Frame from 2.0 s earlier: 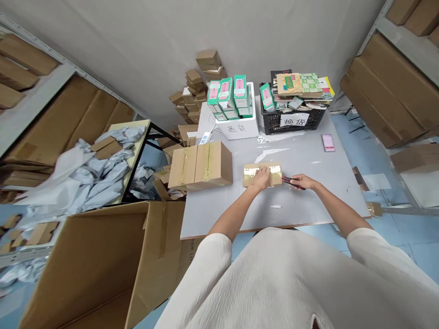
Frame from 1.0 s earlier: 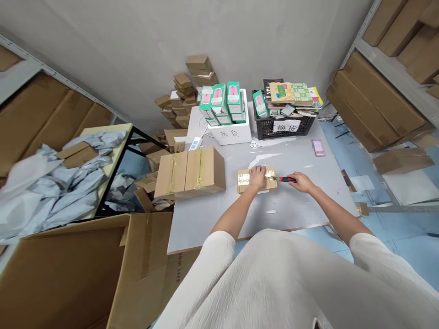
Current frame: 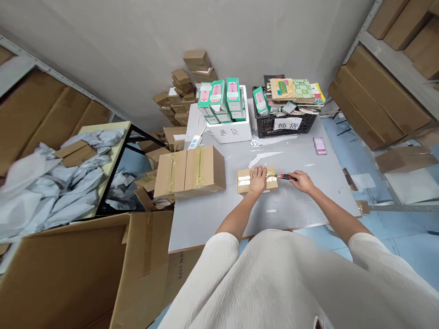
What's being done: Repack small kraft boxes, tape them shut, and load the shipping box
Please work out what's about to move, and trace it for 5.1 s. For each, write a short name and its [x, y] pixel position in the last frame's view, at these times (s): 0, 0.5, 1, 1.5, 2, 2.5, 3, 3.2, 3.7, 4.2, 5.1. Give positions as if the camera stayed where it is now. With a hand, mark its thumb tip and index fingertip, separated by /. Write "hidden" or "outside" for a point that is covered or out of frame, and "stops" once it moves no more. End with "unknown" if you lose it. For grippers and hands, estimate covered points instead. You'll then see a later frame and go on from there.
red and black utility knife: [287, 177] [287, 174] [269, 167] [268, 169] [270, 169] [261, 163] [272, 169] [275, 170] [283, 169] [285, 171] [286, 175]
left hand: [266, 177]/[266, 168] [266, 178]/[267, 168] [263, 188]/[260, 177] [251, 185]/[254, 180] [261, 181]/[259, 176] [270, 190]/[261, 172] [256, 189]/[263, 174] [257, 187]/[263, 175] [265, 184]/[264, 174] [263, 188]/[265, 177] [264, 188]/[265, 173]
right hand: [289, 180]/[286, 175] [290, 177]/[287, 172] [272, 170]/[270, 166] [270, 174]/[270, 171] [271, 173]/[272, 171] [264, 166]/[264, 164] [274, 172]/[275, 172] [276, 172]/[276, 174] [284, 170]/[285, 172] [287, 171]/[284, 171] [286, 176]/[289, 179]

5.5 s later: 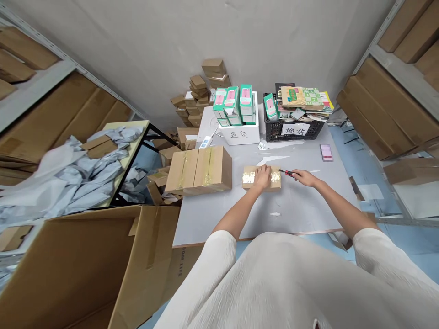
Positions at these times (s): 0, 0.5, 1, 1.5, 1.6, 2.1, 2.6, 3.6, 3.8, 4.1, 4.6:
red and black utility knife: [290, 174] [289, 177] [289, 177] [290, 178] [290, 178] [289, 177] [291, 175] [295, 169] [295, 172] [299, 176] [300, 175]
left hand: [269, 176]/[271, 168] [269, 178]/[268, 168] [270, 175]/[269, 167] [269, 176]/[267, 168] [269, 176]/[267, 168] [269, 176]/[267, 168] [269, 176]/[267, 169] [269, 177]/[268, 169] [269, 180]/[267, 170] [265, 186]/[265, 177] [264, 191]/[264, 181]
right hand: [292, 175]/[290, 176] [292, 182]/[287, 178] [292, 182]/[288, 176] [292, 183]/[288, 177] [291, 183]/[287, 177] [291, 182]/[286, 177] [292, 181]/[288, 176] [299, 176]/[296, 171] [298, 180]/[295, 174] [298, 184]/[299, 181] [298, 186]/[301, 183]

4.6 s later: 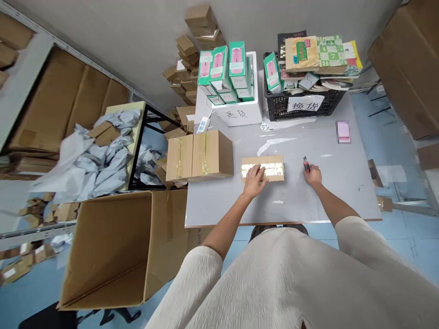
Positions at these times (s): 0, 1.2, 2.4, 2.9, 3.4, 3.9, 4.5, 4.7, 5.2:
red and black utility knife: [307, 165] hidden hidden [297, 179] stops
left hand: [266, 179]/[266, 169] [255, 174]/[252, 169] [253, 176]/[255, 169] [251, 185]/[255, 182] [256, 187]/[260, 179] [251, 187]/[249, 169] [257, 188]/[253, 158] [257, 188]/[253, 156] [253, 186]/[252, 157]
right hand: [305, 171]/[309, 168] [282, 164]/[280, 156] [282, 157]/[280, 155] [280, 161]/[281, 159] [275, 166]/[279, 157] [275, 167]/[280, 153] [280, 167]/[281, 154] [285, 165]/[284, 152] [294, 166]/[289, 163]

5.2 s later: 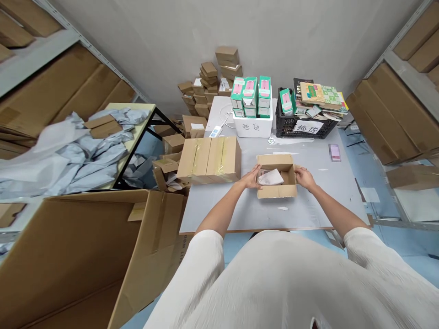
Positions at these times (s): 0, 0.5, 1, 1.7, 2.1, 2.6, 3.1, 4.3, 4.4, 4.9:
small kraft cardboard box: [276, 176] [276, 176] [276, 175] [276, 174] [275, 167] [273, 161] [274, 155] stops
white foam wrapping sleeve: [271, 177] [266, 179] [260, 179] [265, 180] [277, 163] [279, 154] [273, 183] [263, 165] [262, 162] [265, 160]
small pink picture book: hidden hidden hidden hidden hidden hidden [275, 176] [286, 169] [288, 167] [290, 164]
left hand: [263, 190]/[262, 164] [263, 190]/[261, 163] [263, 191]/[260, 163] [263, 190]/[260, 163] [264, 182]/[260, 157] [263, 172]/[260, 154] [272, 178]/[269, 176] [257, 162]/[255, 158] [257, 157]/[257, 154] [274, 163]/[272, 160]
right hand: [298, 174]/[293, 172] [275, 177]/[269, 174] [263, 180]/[260, 173] [272, 180]/[268, 180] [284, 163]/[278, 160] [286, 151]/[285, 150] [277, 173]/[279, 174] [292, 177]/[290, 176] [295, 175]/[292, 174] [297, 171]/[294, 171]

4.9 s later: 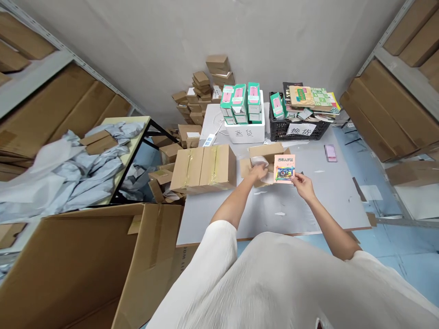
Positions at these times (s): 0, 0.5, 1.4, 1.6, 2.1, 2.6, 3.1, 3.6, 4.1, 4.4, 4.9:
small pink picture book: [284, 169] [276, 169] [261, 180] [261, 180] [263, 177] [254, 181] [262, 172] [279, 156] [326, 127] [341, 113] [332, 111]
left hand: [268, 168]/[267, 166] [268, 171]/[266, 165] [258, 177]/[259, 176] [258, 176]/[259, 175] [264, 177]/[264, 175] unknown
right hand: [290, 177]/[288, 176] [283, 176]/[281, 175] [269, 186]/[269, 179] [270, 183]/[271, 178] [268, 184]/[267, 180] [266, 186]/[267, 179] [272, 179]/[276, 179] [288, 166]/[288, 164] [327, 141]/[327, 141] [340, 127]/[340, 127] [331, 118]/[332, 120]

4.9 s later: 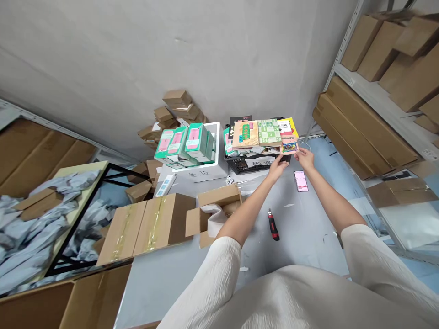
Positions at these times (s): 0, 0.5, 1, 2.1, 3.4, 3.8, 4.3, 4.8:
small kraft cardboard box: [219, 214] [219, 214] [219, 214] [228, 214] [128, 229] [66, 255] [24, 252] [24, 247]
left hand: [290, 163]/[285, 153] [285, 169]/[282, 161] [264, 186]/[264, 177] [205, 224]/[206, 213] [106, 267]/[100, 250] [35, 298]/[31, 280] [0, 296]/outside [78, 267]/[82, 251]
right hand: [294, 149]/[296, 149] [292, 149]/[295, 145] [277, 173]/[279, 171] [255, 214]/[257, 206] [166, 221]/[174, 207] [95, 250]/[115, 231] [49, 249]/[81, 223] [111, 235]/[128, 220]

